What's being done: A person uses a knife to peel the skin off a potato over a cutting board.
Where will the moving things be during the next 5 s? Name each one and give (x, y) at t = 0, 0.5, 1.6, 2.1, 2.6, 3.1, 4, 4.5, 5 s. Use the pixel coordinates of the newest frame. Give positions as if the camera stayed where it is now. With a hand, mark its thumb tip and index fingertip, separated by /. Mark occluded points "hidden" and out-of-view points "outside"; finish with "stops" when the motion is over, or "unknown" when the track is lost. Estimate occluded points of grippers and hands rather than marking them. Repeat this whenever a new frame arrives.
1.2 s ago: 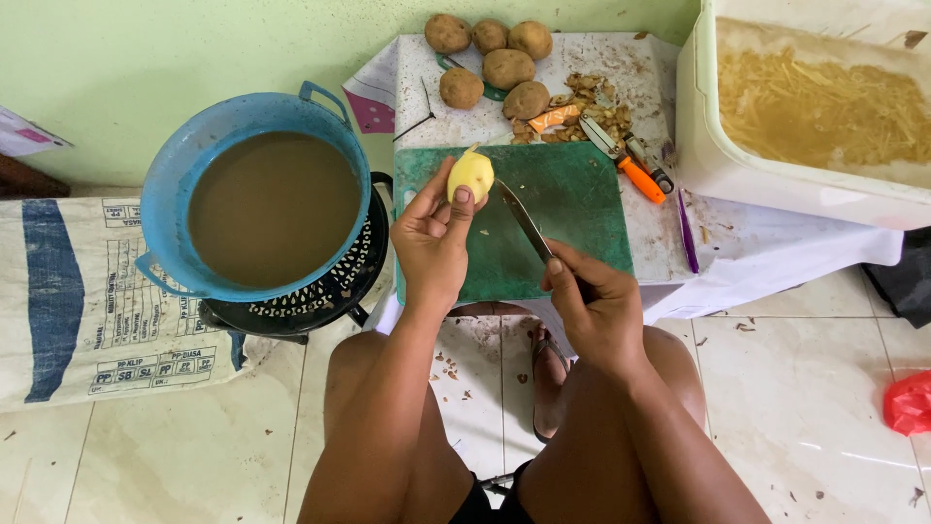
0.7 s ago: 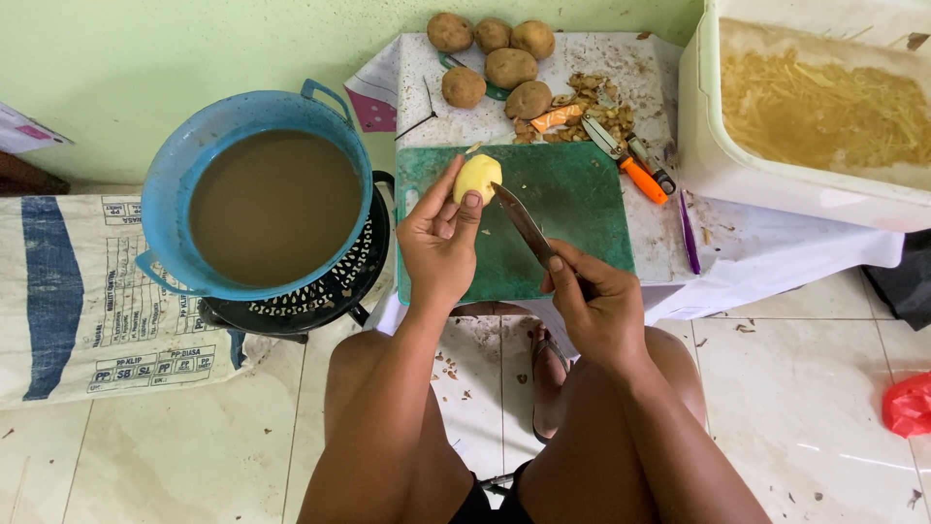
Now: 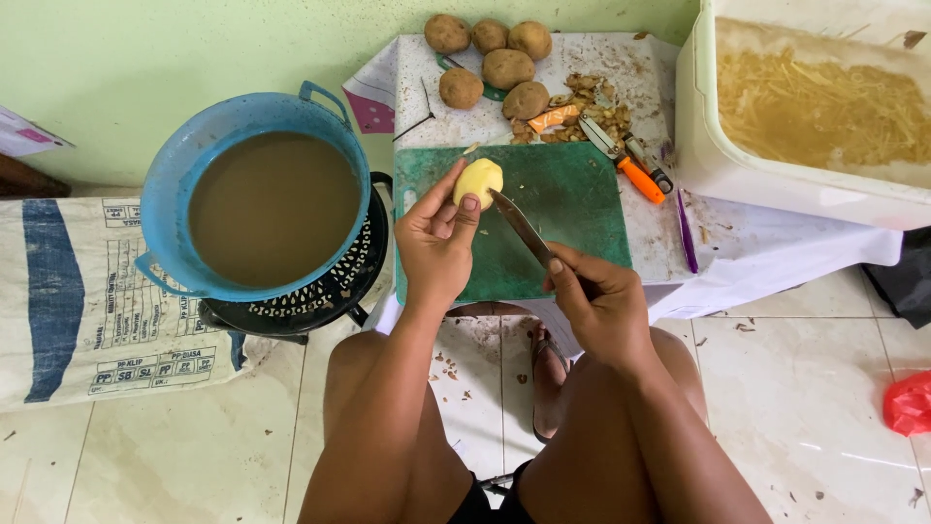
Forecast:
black-handled kitchen knife: (537, 245) (532, 246) (545, 237) (534, 245) (535, 239) (530, 246) (531, 249) (538, 246) (554, 235)
left hand: (474, 199)/(460, 165) (472, 194)/(450, 160) (475, 193)/(457, 166) (474, 195)/(452, 165) (474, 194)/(453, 166) (453, 189)/(455, 157) (467, 190)/(463, 159) stops
right hand: (561, 266)/(548, 242) (543, 268)/(536, 243) (554, 259)/(547, 235) (549, 267)/(540, 244) (549, 261)/(542, 237) (546, 265)/(538, 242) (545, 270)/(535, 247) (555, 263)/(544, 241) (573, 253)/(559, 230)

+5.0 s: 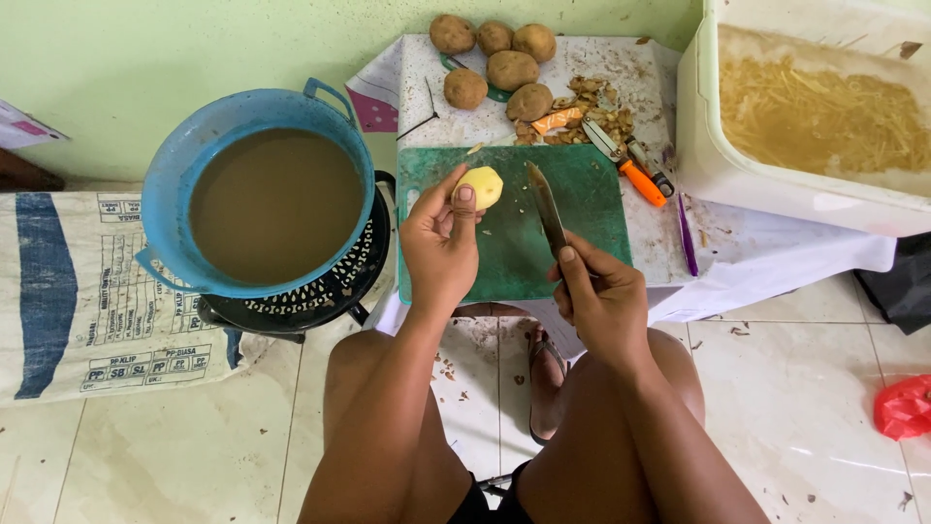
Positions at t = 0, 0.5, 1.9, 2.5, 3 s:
peeled yellow potato: (479, 188) (485, 189) (460, 183) (485, 198) (504, 214)
left hand: (468, 191)/(464, 163) (477, 192)/(466, 168) (466, 191)/(441, 157) (494, 217)/(469, 167) (507, 229)/(499, 189)
right hand: (574, 255)/(560, 231) (561, 258)/(551, 235) (564, 272)/(552, 235) (557, 248)/(563, 212) (522, 185)/(515, 188)

